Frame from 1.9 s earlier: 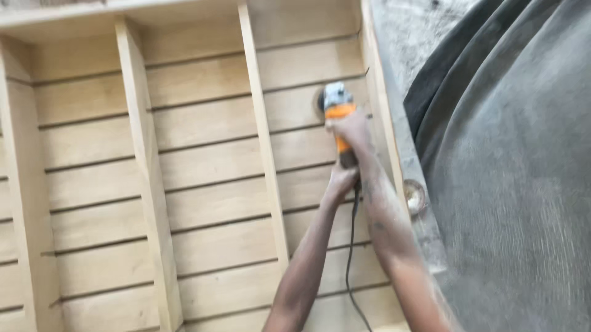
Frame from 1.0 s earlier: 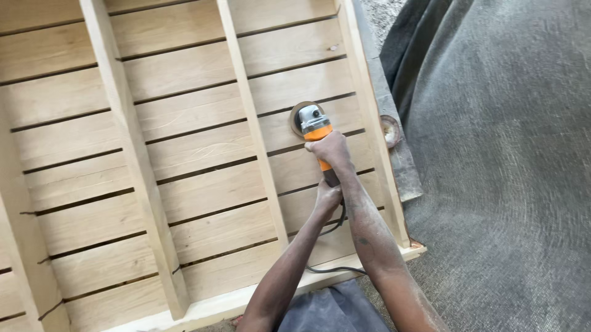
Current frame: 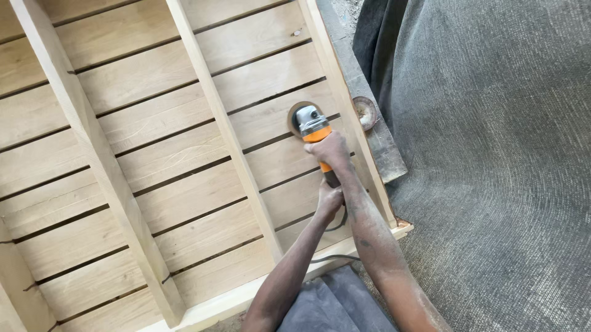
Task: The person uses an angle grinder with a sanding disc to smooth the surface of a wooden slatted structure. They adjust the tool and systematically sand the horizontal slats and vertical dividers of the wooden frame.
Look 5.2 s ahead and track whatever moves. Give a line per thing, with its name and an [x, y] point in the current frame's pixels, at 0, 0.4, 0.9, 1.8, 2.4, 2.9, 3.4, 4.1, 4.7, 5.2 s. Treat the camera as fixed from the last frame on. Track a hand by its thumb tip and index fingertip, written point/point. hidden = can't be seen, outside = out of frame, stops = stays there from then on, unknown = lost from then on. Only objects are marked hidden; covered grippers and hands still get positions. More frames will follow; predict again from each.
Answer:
orange corded angle grinder with sanding disc: [319, 140] [312, 144] [283, 167] [332, 159] [309, 168] [301, 167] [338, 149] [282, 168] [284, 177] [304, 154]
left hand: [350, 180]/[345, 175] [344, 185]/[339, 183] [322, 203]/[320, 203] [361, 202]/[355, 198] [340, 209]/[333, 202] [339, 208]/[334, 205] [367, 190]/[361, 187] [318, 210]/[314, 207] [321, 215]/[316, 211] [332, 198]/[329, 195]
right hand: [307, 146]/[319, 141] [300, 153]/[312, 148] [272, 176]/[284, 169] [319, 167]/[330, 164] [295, 175]/[308, 168] [290, 174]/[300, 168] [328, 154]/[340, 151] [270, 179]/[280, 172] [269, 184]/[279, 176] [292, 162]/[303, 160]

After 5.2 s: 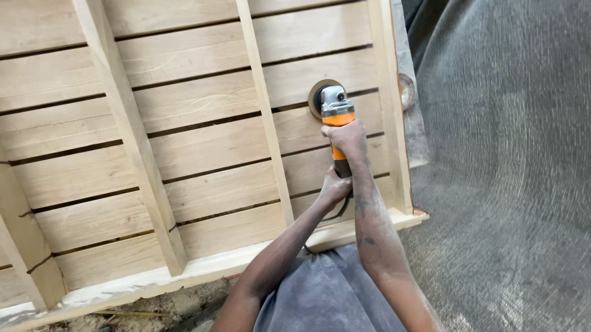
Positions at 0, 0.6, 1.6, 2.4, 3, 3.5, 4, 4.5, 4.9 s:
orange corded angle grinder with sanding disc: [338, 124] [384, 145] [403, 113] outside outside outside outside [395, 23] [401, 101]
left hand: [358, 174]/[354, 171] [384, 205]/[372, 198] [392, 167]/[385, 157] [398, 46]/[390, 44] outside outside outside [403, 73]/[393, 73] [399, 155]/[391, 147]
right hand: [325, 129]/[335, 130] [367, 151]/[373, 152] [386, 105]/[396, 115] outside outside outside outside [381, 14]/[395, 23] [386, 96]/[399, 101]

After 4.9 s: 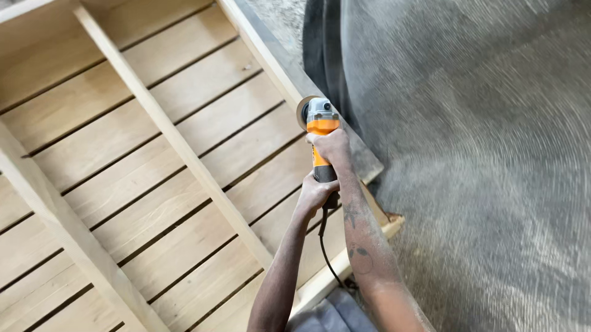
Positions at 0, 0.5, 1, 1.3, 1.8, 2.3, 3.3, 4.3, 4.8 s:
orange corded angle grinder with sanding disc: [322, 136] [344, 185] [366, 212] [364, 223] [376, 233] [360, 210] [366, 224] [333, 224] [315, 253]
left hand: [341, 181]/[334, 177] [355, 236]/[348, 229] [370, 269]/[362, 259] [368, 281]/[361, 267] [363, 288]/[357, 277] [352, 265]/[346, 255] [345, 275]/[340, 267] [365, 289]/[367, 290] [327, 273]/[339, 261]
right hand: [309, 138]/[323, 135] [332, 184]/[340, 184] [353, 211]/[361, 214] [351, 221]/[360, 224] [362, 228]/[367, 232] [345, 206]/[353, 209] [355, 215]/[356, 221] [323, 240]/[333, 226] [320, 277]/[314, 250]

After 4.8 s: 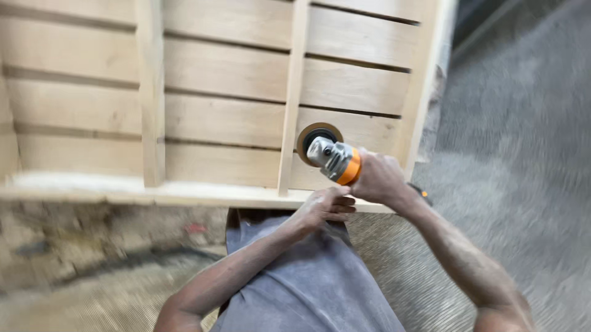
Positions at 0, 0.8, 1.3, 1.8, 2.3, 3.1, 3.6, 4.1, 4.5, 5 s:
orange corded angle grinder with sanding disc: [349, 166] [320, 182] [325, 170] [332, 133] [339, 88] [510, 59] [368, 99] [332, 118] [350, 74] outside
left hand: [347, 187]/[353, 192] [313, 187]/[327, 186] [321, 175]/[331, 177] [329, 135]/[337, 140] [336, 84]/[339, 98] [473, 243]/[457, 246] [366, 185]/[353, 186] [378, 183]/[371, 188] [418, 142]/[410, 155] [439, 79]/[435, 96]
right hand: [337, 187]/[349, 164] [320, 201]/[322, 182] [323, 190]/[330, 171] [329, 154]/[336, 139] [332, 109]/[342, 99] [485, 79]/[482, 58] [363, 124]/[364, 106] [335, 137]/[334, 122] [348, 91]/[346, 74] [354, 22]/[356, 8]

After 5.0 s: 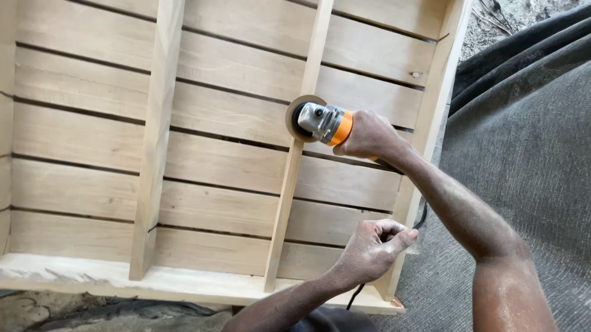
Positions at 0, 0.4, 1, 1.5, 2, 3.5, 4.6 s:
orange corded angle grinder with sanding disc: [343, 129] [350, 84] [369, 10] [355, 69] [334, 139] outside [246, 180]
left hand: [415, 234]/[413, 242] [426, 184]/[426, 201] [409, 89]/[414, 103] [432, 138]/[435, 146] [417, 167]/[425, 179] [418, 25]/[430, 31] [96, 244]/[104, 263]
right hand: [339, 151]/[342, 137] [348, 107]/[352, 94] [367, 37]/[368, 27] [353, 92]/[359, 82] [338, 157]/[338, 145] outside [228, 185]/[233, 176]

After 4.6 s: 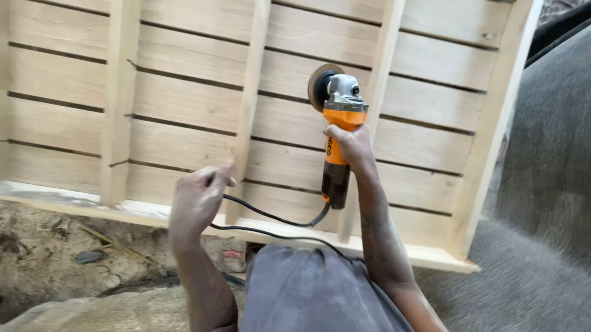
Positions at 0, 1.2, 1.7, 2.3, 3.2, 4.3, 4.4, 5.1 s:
orange corded angle grinder with sanding disc: [342, 126] [285, 135] [277, 131] [326, 147] [288, 126] [309, 117] [300, 113] [289, 114]
left hand: [227, 173]/[229, 192] [294, 174]/[294, 171] [288, 166]/[287, 161] [331, 183]/[328, 179] [299, 160]/[298, 157] [315, 156]/[313, 153] [309, 151]/[307, 149] [301, 149]/[297, 143]
right hand: [327, 130]/[328, 124] [268, 133]/[282, 134] [261, 128]/[274, 130] [313, 143]/[323, 148] [272, 125]/[286, 129] [295, 113]/[308, 118] [286, 111]/[300, 115] [275, 113]/[289, 116]

